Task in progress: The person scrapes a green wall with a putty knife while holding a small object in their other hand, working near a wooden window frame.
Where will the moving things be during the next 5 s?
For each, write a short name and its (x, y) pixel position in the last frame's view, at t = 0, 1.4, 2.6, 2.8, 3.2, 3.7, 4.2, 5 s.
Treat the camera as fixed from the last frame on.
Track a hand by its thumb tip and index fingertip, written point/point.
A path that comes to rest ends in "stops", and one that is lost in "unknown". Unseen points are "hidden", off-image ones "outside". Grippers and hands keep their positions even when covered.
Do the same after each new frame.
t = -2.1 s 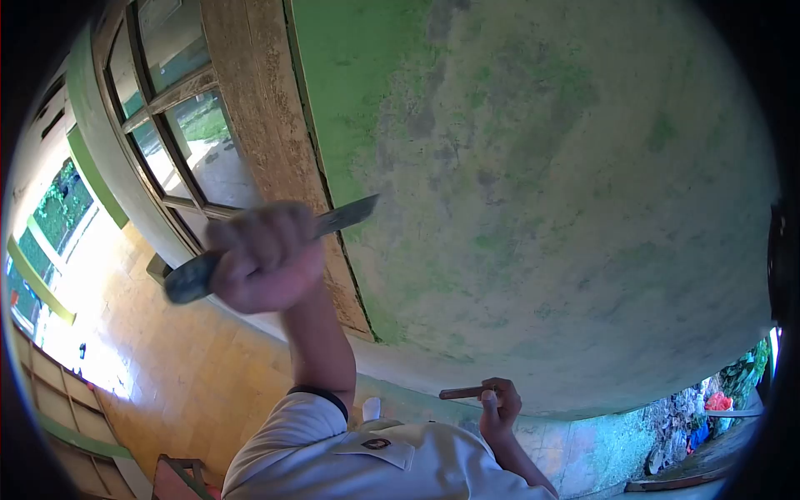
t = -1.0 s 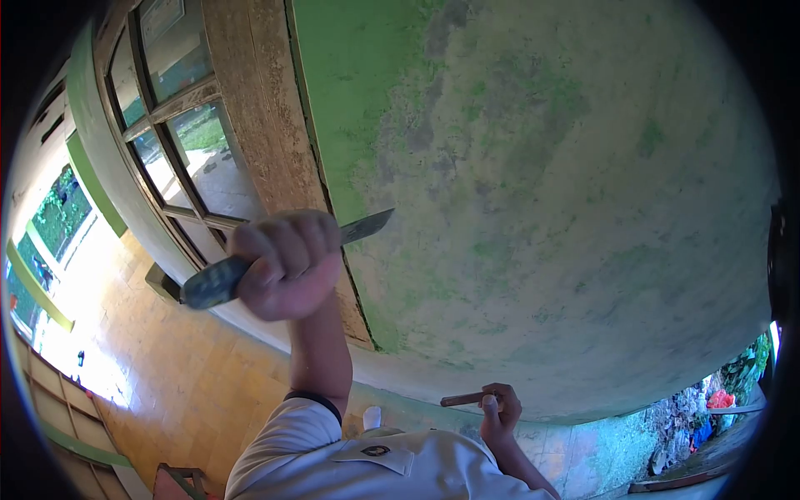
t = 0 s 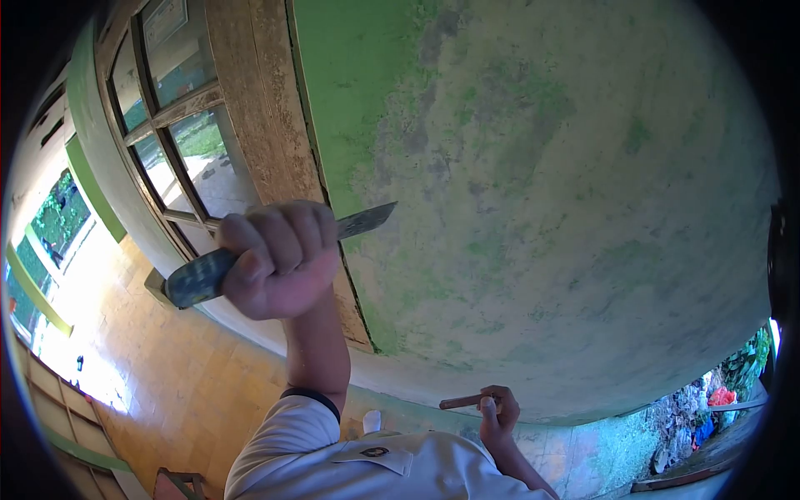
putty knife with green handle: (284, 250) (334, 227) (305, 262) (334, 246) (310, 245) (323, 230) (295, 233) (355, 324)
left hand: (259, 255)/(267, 261) (328, 219)/(323, 232) (288, 275)/(291, 281) (321, 237)/(320, 251) (285, 240)/(291, 253) (301, 218)/(305, 235) (273, 230)/(279, 240) (395, 342)/(384, 340)

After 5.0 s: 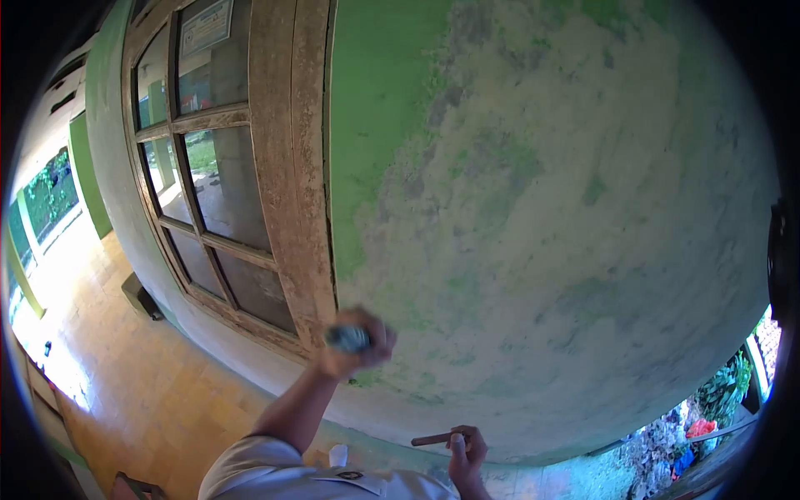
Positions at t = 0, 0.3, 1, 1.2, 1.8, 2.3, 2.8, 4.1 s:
putty knife with green handle: (351, 339) (367, 450) (229, 449) (206, 453) (240, 466) (340, 436) (361, 442) (412, 421)
small brown rolled tube: (438, 439) (423, 446) (233, 433) (200, 434) (239, 446) (237, 433) (242, 448) (334, 390)
left hand: (385, 356)/(375, 354) (373, 431)/(375, 457) (225, 434)/(236, 434) (204, 438)/(210, 442) (236, 447)/(239, 450) (236, 430)/(240, 434) (247, 450)/(239, 449) (336, 382)/(333, 392)
right hand: (456, 435)/(455, 433) (438, 440)/(435, 440) (249, 446)/(245, 433) (216, 448)/(211, 437) (238, 469)/(244, 459) (326, 470)/(335, 440) (358, 445)/(356, 445) (414, 408)/(405, 425)

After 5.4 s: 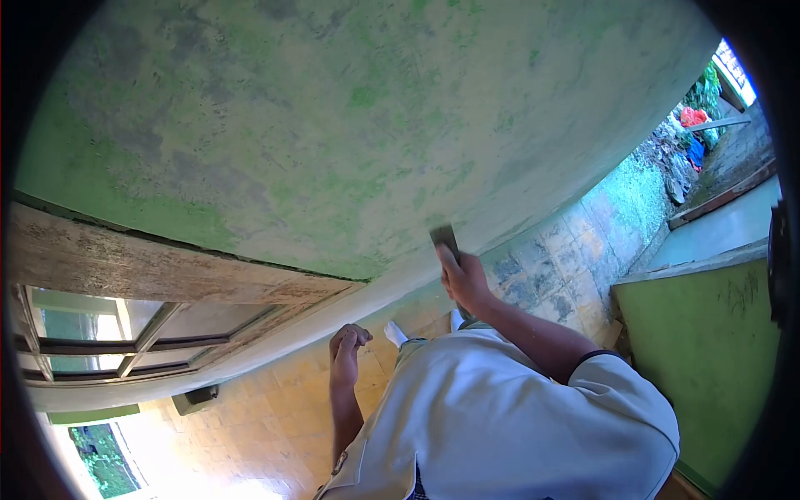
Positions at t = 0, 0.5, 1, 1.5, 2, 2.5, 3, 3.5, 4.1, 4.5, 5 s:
putty knife with green handle: (452, 266) (445, 240) (454, 253) (441, 261) (449, 280) (447, 253) (433, 232) (428, 212) (444, 243) (468, 285) (461, 282)
small brown rolled tube: (359, 340) (367, 342) (373, 338) (367, 339) (372, 334) (372, 336) (369, 335) (367, 333) (368, 326) (352, 326) (269, 315)
left hand: (352, 334)/(361, 343) (359, 334)/(369, 344) (367, 332)/(374, 341) (360, 332)/(368, 342) (366, 326)/(372, 337) (366, 327)/(369, 341) (362, 328)/(371, 338) (359, 326)/(368, 336) (361, 319)/(369, 330) (351, 317)/(356, 330) (257, 317)/(286, 320)
right hand: (439, 248)/(448, 275) (437, 215)/(441, 246) (443, 226)/(447, 258) (427, 235)/(433, 266) (437, 242)/(441, 273) (436, 214)/(438, 250) (424, 200)/(425, 238) (422, 178)/(422, 225) (436, 209)/(437, 244) (454, 257)/(463, 287) (464, 251)/(458, 280)

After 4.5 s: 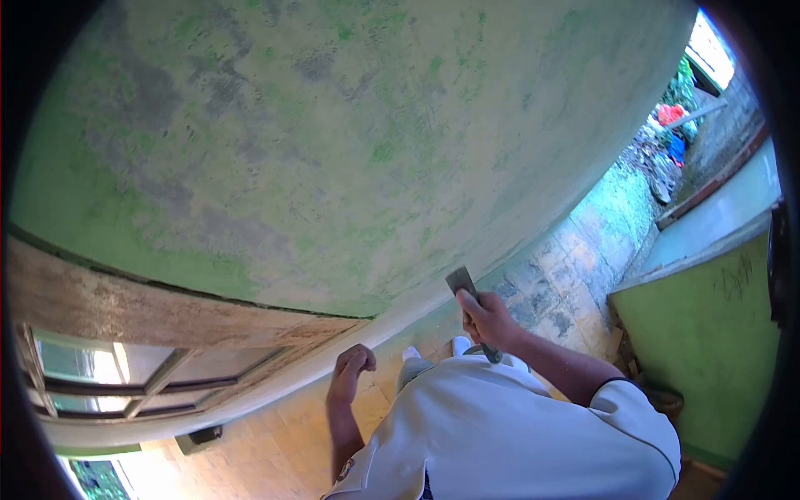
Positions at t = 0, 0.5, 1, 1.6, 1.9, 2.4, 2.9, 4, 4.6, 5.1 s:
putty knife with green handle: (475, 314) (467, 311) (461, 300) (460, 277) (473, 314) (463, 284) (464, 284) (464, 292) (475, 313) (467, 320)
small brown rolled tube: (365, 362) (285, 357) (280, 364) (283, 366) (284, 364) (293, 362) (297, 364) (307, 370) (307, 371) (302, 364)
left hand: (363, 354)/(369, 366) (274, 360)/(301, 361) (273, 371)/(302, 370) (276, 373)/(303, 372) (277, 371)/(303, 371) (288, 367)/(309, 369) (294, 369)/(314, 370) (304, 373)/(323, 374) (306, 377)/(324, 377) (298, 369)/(318, 369)
right hand: (460, 289)/(470, 317) (467, 282)/(464, 309) (458, 266)/(458, 298) (460, 241)/(461, 277) (468, 280)/(469, 311) (460, 247)/(459, 283) (456, 245)/(461, 280) (458, 259)/(462, 292) (476, 275)/(475, 306) (464, 282)/(466, 315)

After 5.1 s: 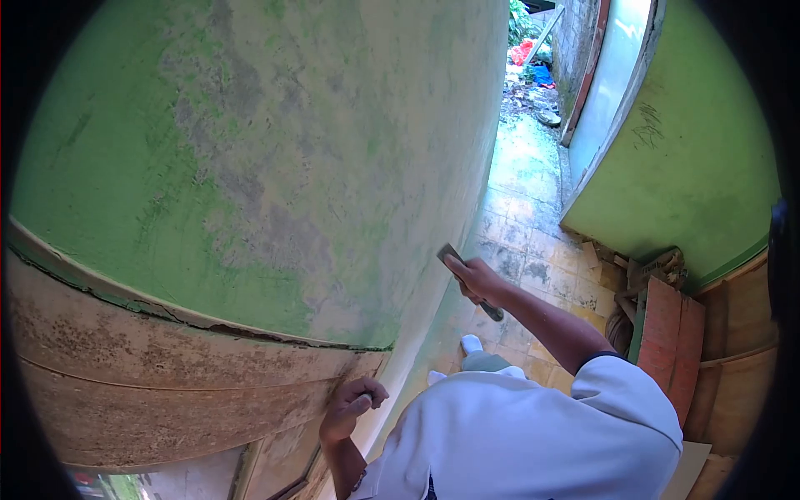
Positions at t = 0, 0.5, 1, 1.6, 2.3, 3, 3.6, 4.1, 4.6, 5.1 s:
putty knife with green handle: (471, 282) (468, 278) (473, 284) (458, 269) (452, 256) (539, 300) (533, 244) (557, 98) (529, 53) (493, 52)
small brown rolled tube: (368, 399) (359, 403) (366, 401) (376, 399) (391, 401) (508, 311) (527, 301) (439, 279) (395, 296) (391, 289)
left hand: (368, 401)/(383, 396) (359, 404)/(374, 399) (368, 402)/(382, 397) (377, 400)/(393, 397) (375, 384)/(411, 397) (508, 296)/(516, 300) (519, 286)/(526, 289) (423, 274)/(446, 284) (375, 284)/(397, 307) (376, 282)/(399, 303)
right hand: (449, 255)/(467, 280) (446, 252)/(465, 275) (451, 256)/(468, 280) (429, 240)/(449, 264) (434, 225)/(447, 257) (561, 304)/(542, 295) (532, 225)/(535, 230) (587, 82)/(557, 93) (568, 46)/(545, 52) (513, 38)/(510, 49)

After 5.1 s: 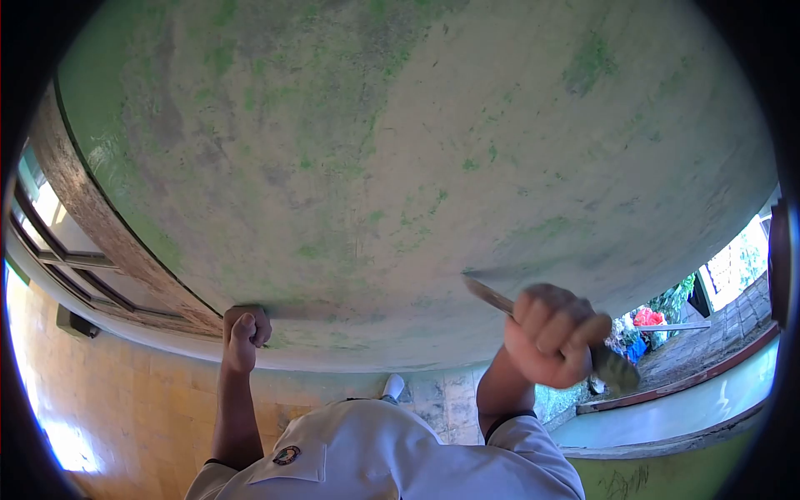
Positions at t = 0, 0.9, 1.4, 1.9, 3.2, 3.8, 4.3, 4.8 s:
putty knife with green handle: (550, 329) (554, 329) (561, 360) (550, 338) (551, 345) (549, 338) (558, 351) (564, 357)
right hand: (583, 347)/(571, 347) (594, 344)/(576, 346) (595, 388)/(580, 379) (586, 353)/(569, 354) (584, 365)/(574, 362) (581, 348)/(570, 352) (599, 375)/(586, 374) (599, 370)/(589, 375)

